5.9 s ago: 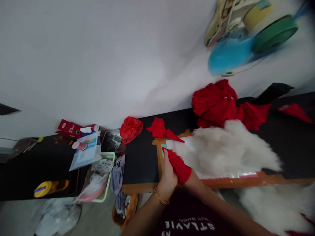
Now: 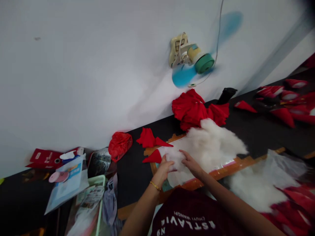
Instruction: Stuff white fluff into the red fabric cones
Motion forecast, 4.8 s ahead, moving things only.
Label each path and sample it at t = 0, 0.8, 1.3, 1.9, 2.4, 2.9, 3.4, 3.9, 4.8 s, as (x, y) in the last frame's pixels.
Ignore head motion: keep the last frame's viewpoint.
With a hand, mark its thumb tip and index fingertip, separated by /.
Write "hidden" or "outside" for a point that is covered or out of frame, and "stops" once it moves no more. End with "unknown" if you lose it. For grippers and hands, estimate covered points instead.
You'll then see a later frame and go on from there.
tuft of white fluff: (173, 158) (179, 156) (179, 155) (179, 157) (173, 153) (175, 157) (176, 155) (179, 157) (178, 154)
left hand: (174, 162)/(170, 154) (176, 153)/(175, 154) (182, 156)/(180, 154) (180, 158)/(178, 155) (180, 154)/(176, 151) (176, 154)/(173, 152) (179, 156)/(177, 155) (178, 153)/(176, 154) (180, 154)/(180, 153)
right hand: (183, 161)/(179, 151) (186, 155)/(183, 155) (185, 151)/(184, 155) (185, 151)/(183, 152) (183, 153)/(181, 147) (184, 156)/(183, 157) (184, 151)/(182, 155) (186, 152)/(186, 156) (182, 153)/(180, 145)

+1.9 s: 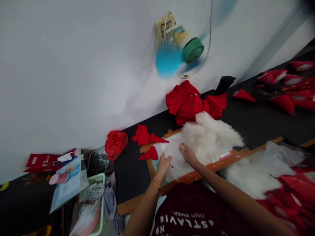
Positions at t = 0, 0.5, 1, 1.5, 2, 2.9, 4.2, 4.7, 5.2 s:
tuft of white fluff: (172, 155) (167, 150) (169, 154) (170, 153) (172, 154) (172, 151) (180, 159) (171, 156) (161, 162)
left hand: (173, 155)/(171, 152) (173, 152)/(170, 149) (169, 151)/(167, 149) (173, 154)/(171, 152) (171, 150)/(170, 151) (174, 151)/(174, 150) (161, 156)/(158, 152) (148, 160)/(149, 161) (155, 165)/(155, 163)
right hand: (178, 147)/(178, 148) (176, 150)/(175, 144) (178, 153)/(177, 154) (177, 148)/(176, 152) (180, 149)/(180, 153) (175, 150)/(174, 141) (182, 159)/(180, 156) (170, 157)/(168, 156) (159, 163)/(157, 164)

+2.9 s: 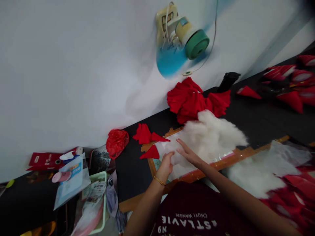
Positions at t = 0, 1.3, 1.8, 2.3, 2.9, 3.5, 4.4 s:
red fabric cone: (151, 153) (147, 153) (149, 157) (151, 157) (152, 156) (144, 158) (149, 158)
tuft of white fluff: (173, 151) (182, 158) (172, 156) (162, 161) (165, 160) (157, 160) hidden
left hand: (175, 151)/(176, 149) (162, 156)/(159, 152) (149, 160)/(150, 160) (156, 165)/(156, 163) (159, 166)/(159, 166) (148, 155)/(146, 150) (158, 163)/(152, 152)
right hand: (177, 150)/(176, 141) (184, 159)/(182, 156) (172, 157)/(169, 155) (160, 163)/(158, 164) (159, 159)/(157, 157) (155, 160)/(150, 158) (156, 156)/(151, 153)

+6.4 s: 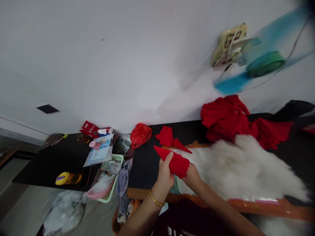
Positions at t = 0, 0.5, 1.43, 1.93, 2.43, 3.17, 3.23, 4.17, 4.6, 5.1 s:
red fabric cone: (176, 163) (174, 159) (170, 163) (178, 165) (182, 168) (177, 168) (178, 168) (176, 164) (172, 161) (171, 161)
left hand: (171, 152)/(171, 151) (171, 152)/(172, 149) (170, 159)/(170, 156) (179, 165)/(176, 159) (177, 163)/(177, 159) (171, 156)/(174, 155) (175, 157)/(175, 156) (174, 158)/(173, 157) (170, 154)/(172, 155) (171, 155)/(174, 155)
right hand: (177, 169)/(171, 163) (178, 168)/(174, 169) (181, 175)/(174, 174) (183, 182)/(180, 185) (181, 177)/(174, 163) (179, 177)/(170, 168) (179, 177)/(170, 169) (184, 179)/(176, 176) (185, 173)/(181, 163) (184, 170)/(180, 159)

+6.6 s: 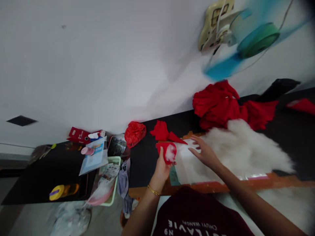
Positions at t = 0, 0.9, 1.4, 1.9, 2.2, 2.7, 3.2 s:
red fabric cone: hidden (173, 157) (175, 157) (177, 157) (176, 158) (177, 156) (178, 150)
tuft of white fluff: hidden (176, 162) (176, 159) (178, 159) (176, 158) (178, 161) (182, 160)
right hand: (189, 148)/(189, 139) (182, 159)/(175, 150) (181, 157)/(177, 148) (184, 161)/(177, 150) (182, 161)/(176, 152) (182, 159)/(180, 151) (185, 153)/(189, 153)

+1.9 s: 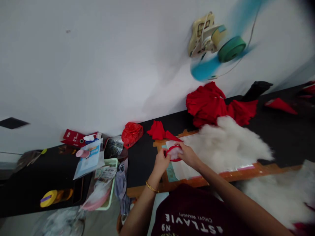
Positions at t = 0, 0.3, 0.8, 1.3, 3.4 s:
red fabric cone: (174, 151) (173, 152) (174, 151) (175, 143) (175, 150)
left hand: (169, 155)/(169, 152) (171, 157)/(169, 148) (169, 153)/(170, 148) (160, 145)/(164, 143) (177, 149)/(176, 147)
right hand: (180, 154)/(174, 145) (178, 154)/(173, 147) (178, 153)/(177, 146) (181, 146)/(185, 146) unknown

